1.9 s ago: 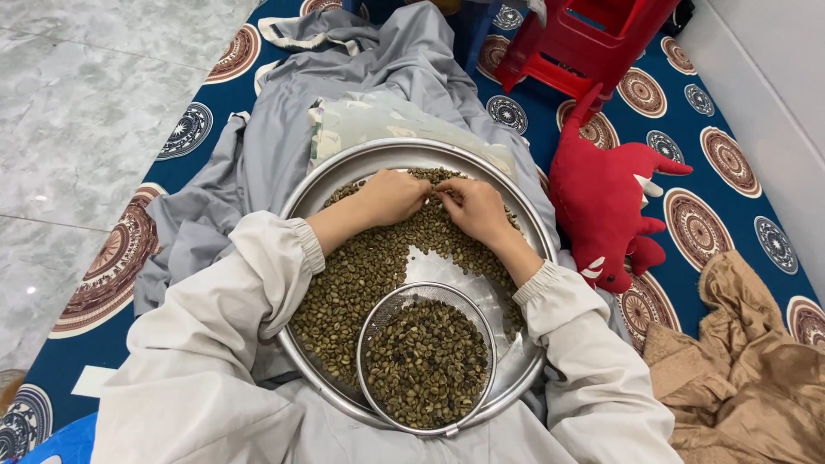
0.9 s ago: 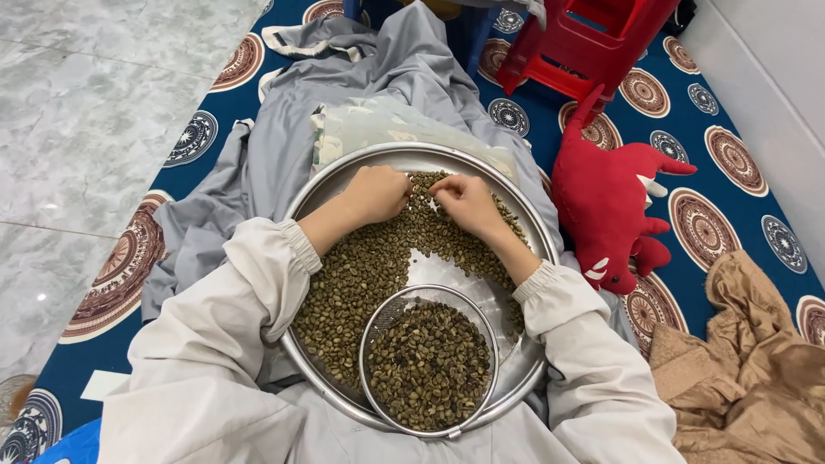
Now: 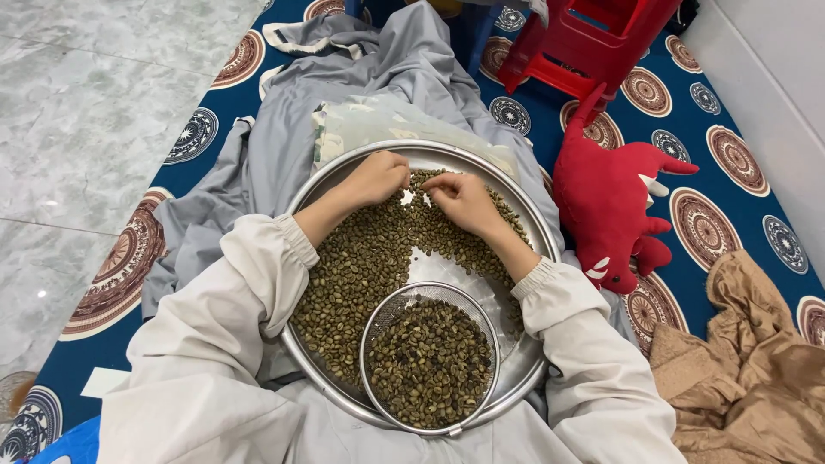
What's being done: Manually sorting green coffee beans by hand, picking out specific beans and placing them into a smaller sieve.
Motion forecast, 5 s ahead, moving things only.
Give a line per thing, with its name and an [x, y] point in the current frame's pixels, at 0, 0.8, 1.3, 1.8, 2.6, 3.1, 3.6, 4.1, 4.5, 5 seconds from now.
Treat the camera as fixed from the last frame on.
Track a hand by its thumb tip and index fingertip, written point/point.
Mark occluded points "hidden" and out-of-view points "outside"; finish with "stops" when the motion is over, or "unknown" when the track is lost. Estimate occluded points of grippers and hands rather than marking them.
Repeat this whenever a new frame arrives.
left hand: [402, 172]/[410, 185] [404, 191]/[402, 184] [414, 217]/[414, 206] [397, 204]/[400, 204] [408, 208]/[407, 204] [400, 204]/[400, 201] [413, 219]/[413, 218] [413, 218]/[413, 216] [413, 253]/[414, 251] [411, 262]/[412, 259]
right hand: [435, 194]/[423, 189] [445, 200]/[433, 192] [439, 220]/[439, 215] [435, 218]/[428, 206] [442, 209]/[437, 205] [436, 225]/[426, 222] [442, 219]/[434, 215] [449, 213]/[448, 212] [433, 211]/[433, 215] [461, 182]/[466, 191]

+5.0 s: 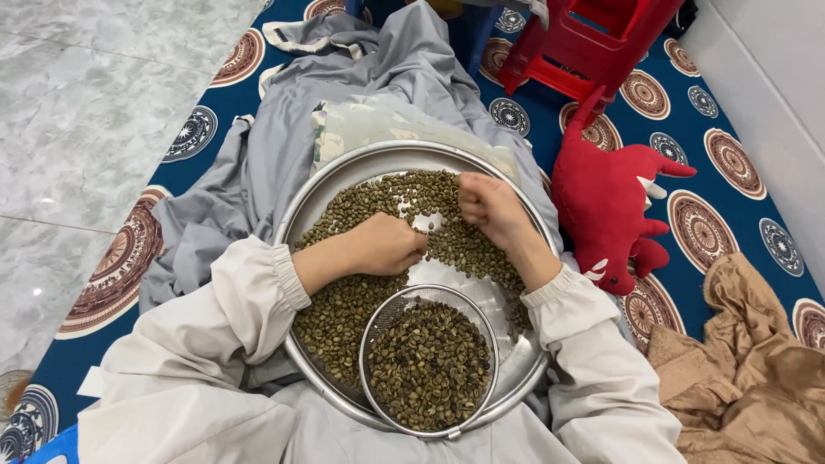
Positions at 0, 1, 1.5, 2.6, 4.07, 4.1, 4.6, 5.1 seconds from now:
left hand: [412, 257]/[414, 255] [438, 261]/[440, 253] [435, 252]/[435, 245] [438, 237]/[438, 231] [424, 234]/[424, 234] [423, 234]/[423, 234] [418, 228]/[417, 227] [434, 229]/[429, 240]
right hand: [464, 178]/[469, 186] [462, 260]/[460, 253] [483, 240]/[471, 243] [458, 247]/[457, 240] [464, 245]/[455, 238] [464, 244]/[455, 238] [484, 237]/[478, 233] [475, 245]/[471, 243]

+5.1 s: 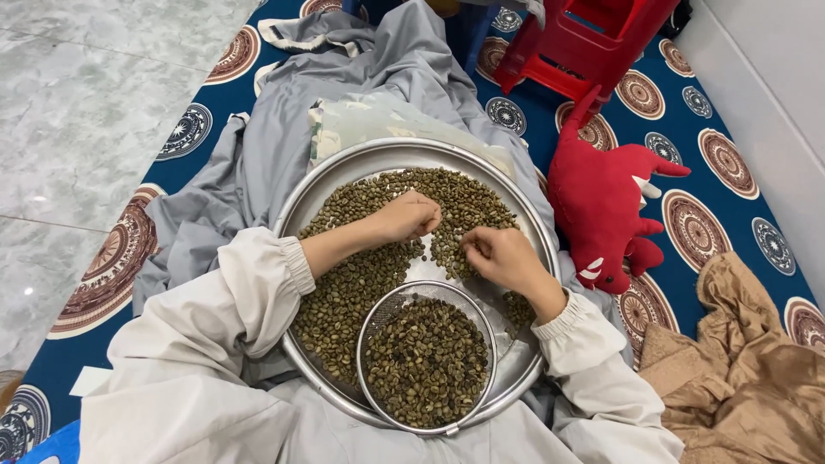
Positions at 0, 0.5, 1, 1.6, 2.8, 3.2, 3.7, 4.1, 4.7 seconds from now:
left hand: [431, 228]/[426, 239] [427, 226]/[428, 242] [423, 250]/[426, 251] [426, 243]/[439, 240] [430, 209]/[428, 219] [435, 233]/[444, 236] [438, 228]/[441, 227] [429, 216]/[429, 213] [438, 237]/[437, 231]
right hand: [472, 244]/[468, 242] [455, 252]/[452, 248] [463, 257]/[453, 251] [488, 226]/[479, 225] [477, 236]/[470, 229] [485, 210]/[480, 211] [473, 223]/[466, 215] [463, 231]/[456, 224] [454, 225]/[451, 220]

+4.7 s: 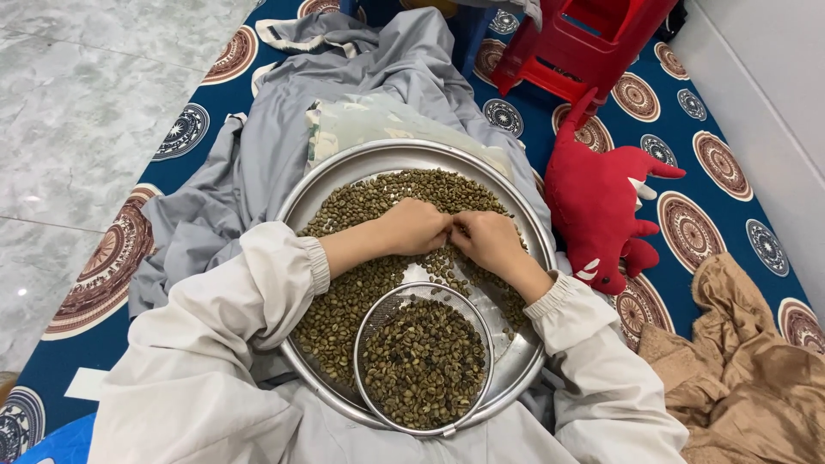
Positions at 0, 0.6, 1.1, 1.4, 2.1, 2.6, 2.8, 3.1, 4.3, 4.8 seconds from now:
left hand: [440, 238]/[439, 232] [440, 209]/[436, 214] [436, 239]/[435, 232] [431, 229]/[432, 228] [427, 216]/[429, 213] [420, 208]/[424, 208] [424, 216]/[433, 216] [408, 201]/[410, 208] [421, 202]/[427, 200] [438, 220]/[440, 218]
right hand: [456, 226]/[453, 221] [450, 214]/[447, 213] [474, 200]/[469, 204] [478, 217]/[466, 214] [458, 232]/[455, 226] [449, 247]/[441, 244] [461, 221]/[456, 216] [498, 200]/[486, 194] [451, 210]/[442, 204] [481, 187]/[483, 191]

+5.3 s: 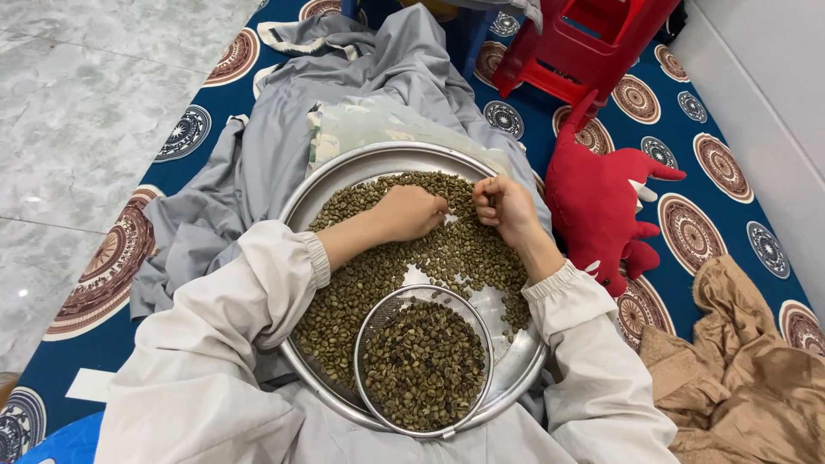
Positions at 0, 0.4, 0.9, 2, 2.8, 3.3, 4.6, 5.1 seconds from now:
left hand: [440, 217]/[440, 212] [435, 199]/[432, 198] [439, 187]/[430, 202] [431, 208]/[437, 206] [432, 174]/[430, 179] [428, 196]/[436, 194] [432, 204]/[445, 209] [428, 212]/[430, 211]
right hand: [488, 187]/[479, 186] [465, 205]/[461, 199] [457, 217]/[451, 209] [453, 207]/[455, 202] [458, 206]/[449, 200] [453, 199]/[447, 193] [503, 175]/[503, 186] [476, 193]/[472, 185]

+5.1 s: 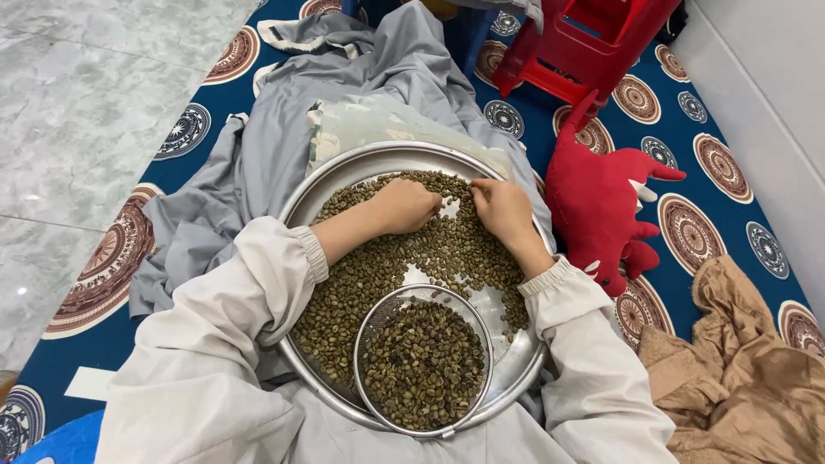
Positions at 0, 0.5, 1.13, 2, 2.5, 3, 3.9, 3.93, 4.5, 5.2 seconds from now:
left hand: [428, 209]/[431, 209] [422, 165]/[410, 169] [433, 209]/[438, 210] [422, 178]/[431, 178] [426, 177]/[435, 181] [429, 183]/[433, 184] [431, 186]/[427, 180] [432, 184]/[428, 178] [424, 157]/[423, 162] [434, 188]/[432, 190]
right hand: [477, 191]/[473, 183] [464, 198]/[458, 192] [462, 192]/[460, 190] [450, 193]/[442, 188] [483, 167]/[474, 161] [461, 179]/[459, 174] [459, 188]/[454, 180] [459, 189]/[454, 182] [490, 167]/[487, 166] [448, 193]/[445, 187]

